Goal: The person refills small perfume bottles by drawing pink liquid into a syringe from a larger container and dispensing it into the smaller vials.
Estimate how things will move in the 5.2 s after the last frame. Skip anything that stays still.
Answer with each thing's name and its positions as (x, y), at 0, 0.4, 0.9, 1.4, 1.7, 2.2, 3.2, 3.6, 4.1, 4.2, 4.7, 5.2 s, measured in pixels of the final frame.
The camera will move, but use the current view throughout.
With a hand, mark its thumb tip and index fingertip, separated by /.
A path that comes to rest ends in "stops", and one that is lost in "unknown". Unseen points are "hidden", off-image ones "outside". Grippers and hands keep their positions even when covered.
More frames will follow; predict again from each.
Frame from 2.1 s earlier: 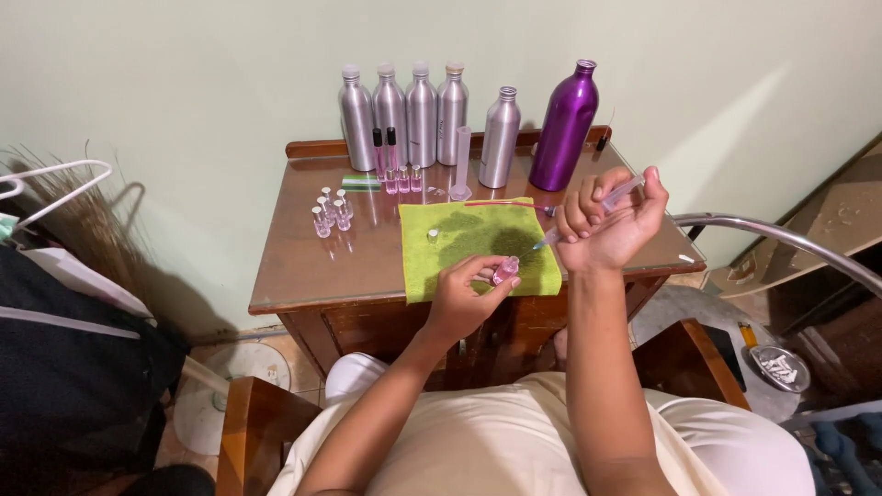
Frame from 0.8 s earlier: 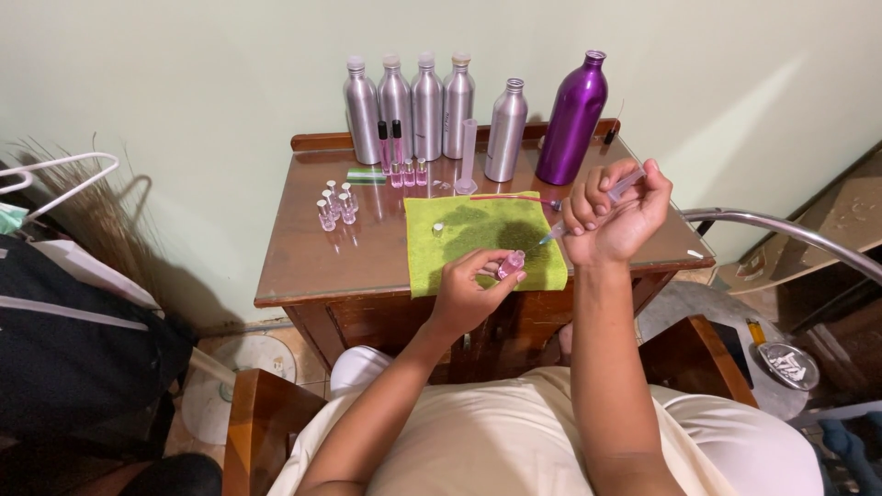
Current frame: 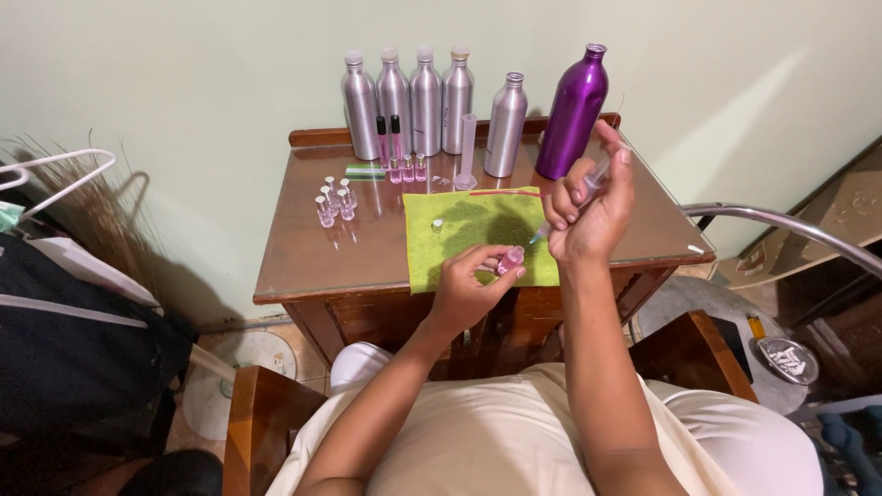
clear syringe with blue needle hub: (576, 198) (568, 198) (598, 203) (595, 204) (593, 205) (594, 205) (577, 202) (571, 202) (566, 195) (581, 199) (596, 204) (597, 205)
right hand: (624, 155)/(596, 125) (616, 157)/(572, 135) (682, 173)/(604, 183) (669, 168)/(600, 189) (666, 166)/(599, 187) (661, 164)/(601, 185) (618, 153)/(590, 124) (619, 153)/(588, 129) (633, 151)/(560, 171) (659, 156)/(580, 179) (673, 166)/(605, 192) (674, 167)/(604, 193)

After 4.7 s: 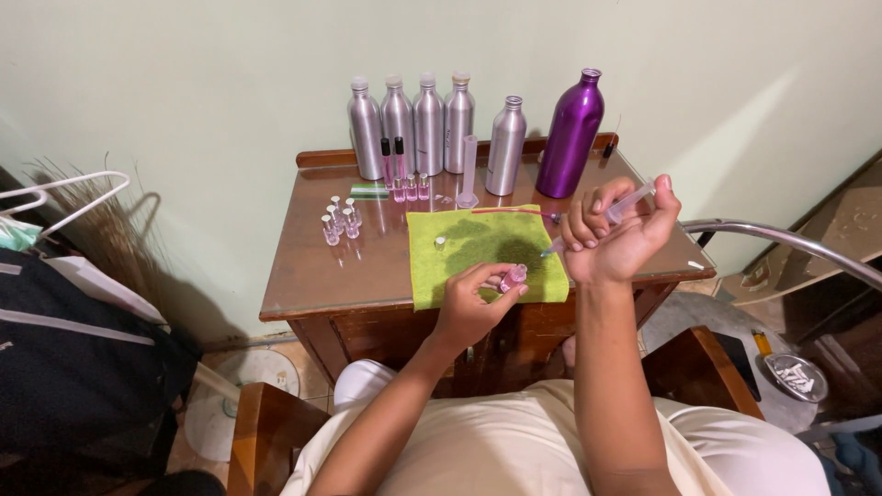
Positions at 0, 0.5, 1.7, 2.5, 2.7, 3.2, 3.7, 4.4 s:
clear syringe with blue needle hub: (595, 222) (596, 222) (593, 221) (588, 219) (579, 212) (567, 217) (574, 214) (580, 216)
right hand: (668, 184)/(603, 210) (669, 186)/(603, 211) (653, 183)/(600, 209) (645, 187)/(598, 200) (627, 180)/(593, 177) (602, 177)/(579, 174) (611, 172)/(586, 154) (621, 173)/(592, 155)

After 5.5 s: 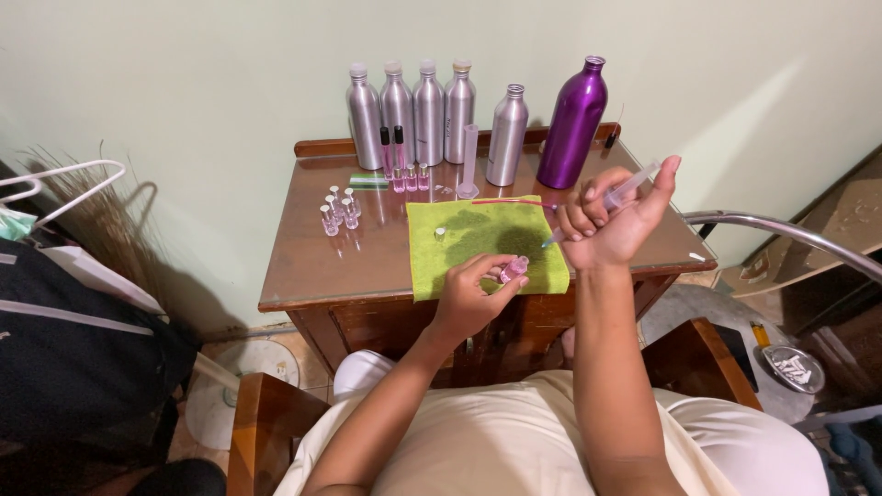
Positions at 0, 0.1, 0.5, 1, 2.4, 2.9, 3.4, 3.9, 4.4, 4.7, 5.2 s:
clear syringe with blue needle hub: (597, 209) (600, 209) (599, 211) (598, 211) (546, 193) (478, 176) (513, 200) (527, 200) (523, 202) (520, 200) (535, 199)
small glass perfume vial: (513, 270) (511, 270) (511, 270) (511, 270) (491, 250) (464, 232) (475, 248) stops
left hand: (524, 280)/(517, 259) (523, 278)/(516, 258) (523, 279)/(516, 258) (523, 279)/(516, 260) (496, 260)/(491, 241) (472, 237)/(463, 225) (481, 257)/(477, 243) stops
right hand: (675, 172)/(591, 193) (678, 170)/(594, 195) (672, 168)/(596, 197) (668, 172)/(599, 202) (585, 162)/(556, 140) (488, 139)/(466, 141) (539, 166)/(519, 165) (555, 173)/(533, 169) (548, 175)/(521, 194) (563, 173)/(519, 192) (581, 172)/(532, 193)

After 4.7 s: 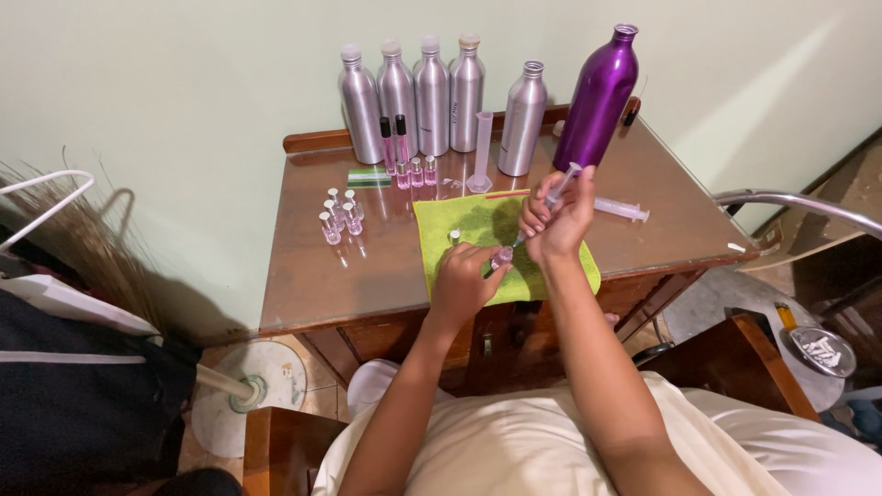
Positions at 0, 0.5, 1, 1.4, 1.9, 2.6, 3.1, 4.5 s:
clear syringe with blue needle hub: (547, 203) (566, 202) (567, 203) (565, 204) (544, 196) (537, 192) (553, 203) (602, 206)
small glass perfume vial: (500, 258) (500, 257) (500, 257) (501, 257) (502, 259) (514, 246) (515, 248) (509, 253)
left hand: (507, 269)/(501, 252) (506, 268)/(502, 252) (505, 268)/(502, 250) (508, 270)/(505, 249) (507, 271)/(501, 254) (517, 254)/(513, 238) (518, 259)/(514, 240) (512, 263)/(508, 244)
right hand: (598, 170)/(546, 193) (621, 170)/(562, 195) (616, 172)/(562, 196) (614, 171)/(558, 195) (565, 169)/(540, 164) (551, 168)/(525, 173) (571, 175)/(541, 182) (660, 185)/(598, 204)

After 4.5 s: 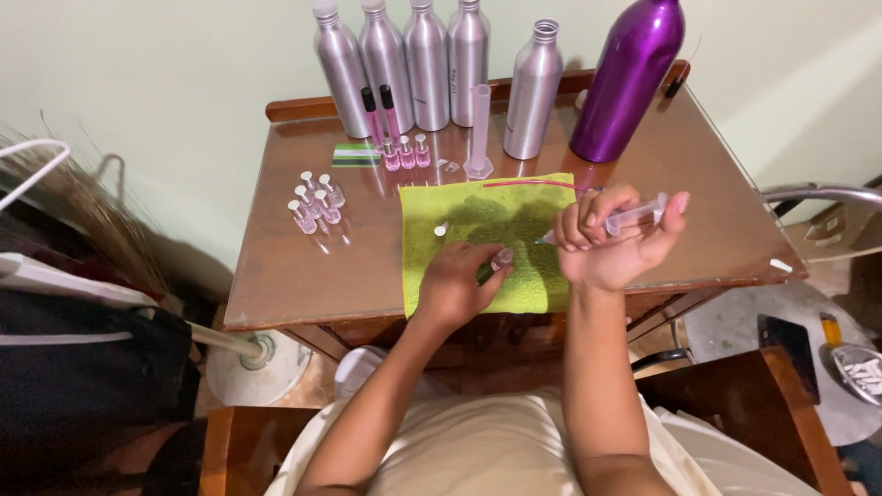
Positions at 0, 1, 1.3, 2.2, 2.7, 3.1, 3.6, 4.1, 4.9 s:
clear syringe with blue needle hub: (606, 225) (585, 227) (584, 226) (585, 225) (592, 209) (592, 166) (564, 188) (542, 199) (542, 199)
small glass perfume vial: (500, 259) (499, 260) (499, 259) (500, 259) (499, 260) (498, 257) (494, 254) (491, 254) (483, 230)
left hand: (504, 270)/(499, 250) (506, 271)/(498, 251) (505, 270)/(499, 252) (504, 268)/(498, 251) (505, 267)/(498, 250) (504, 263)/(499, 247) (501, 261)/(495, 245) (501, 252)/(481, 225) (471, 217)/(469, 207)
right hand: (684, 205)/(601, 224) (649, 197)/(584, 226) (644, 197)/(582, 226) (622, 200)/(587, 217) (644, 200)/(620, 184) (640, 152)/(633, 142) (569, 204)/(570, 193) (533, 235)/(534, 207) (475, 249)/(475, 229)

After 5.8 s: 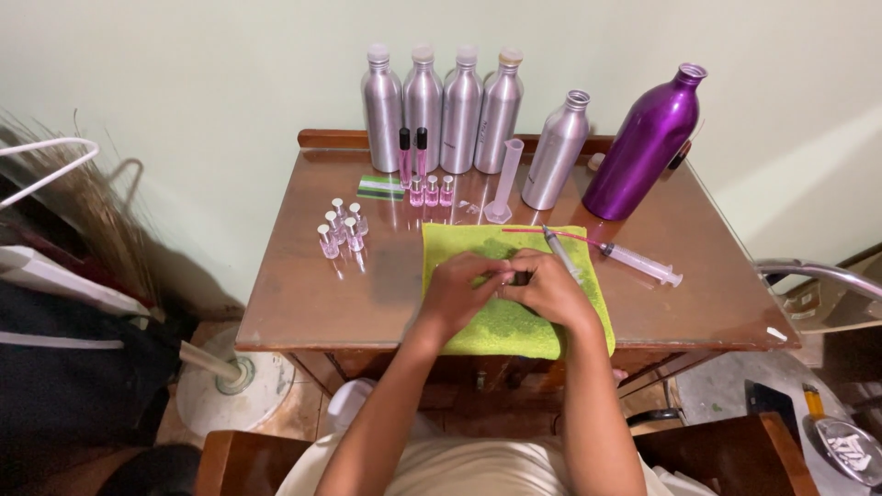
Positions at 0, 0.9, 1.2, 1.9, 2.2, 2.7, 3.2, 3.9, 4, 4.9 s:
small glass perfume vial: (507, 278) (509, 276) (508, 272) (512, 279) (510, 280) (514, 269) (509, 270) (514, 263) (512, 262) (513, 302)
small silver vial cap: (454, 267) (454, 267) (454, 267) (454, 267) (454, 267) (471, 265) (492, 263) (497, 253) (501, 253) (514, 280)
small vial spray nozzle: (504, 276) hidden hidden hidden hidden (515, 260) hidden hidden hidden hidden
left hand: (506, 279)/(509, 269) (509, 276)/(510, 268) (510, 273)/(511, 263) (511, 269)/(508, 263) (510, 273)/(508, 269) (481, 285)/(478, 256) (492, 272)/(494, 251) (507, 254)/(505, 238) (508, 258)/(510, 229) (522, 288)/(518, 258)
right hand: (489, 295)/(497, 284) (493, 293)/(499, 282) (492, 291)/(505, 284) (502, 290)/(501, 285) (503, 291)/(501, 288) (503, 273)/(500, 262) (501, 285)/(492, 262) (497, 271)/(501, 260) (499, 271)/(499, 264) (521, 308)/(508, 301)

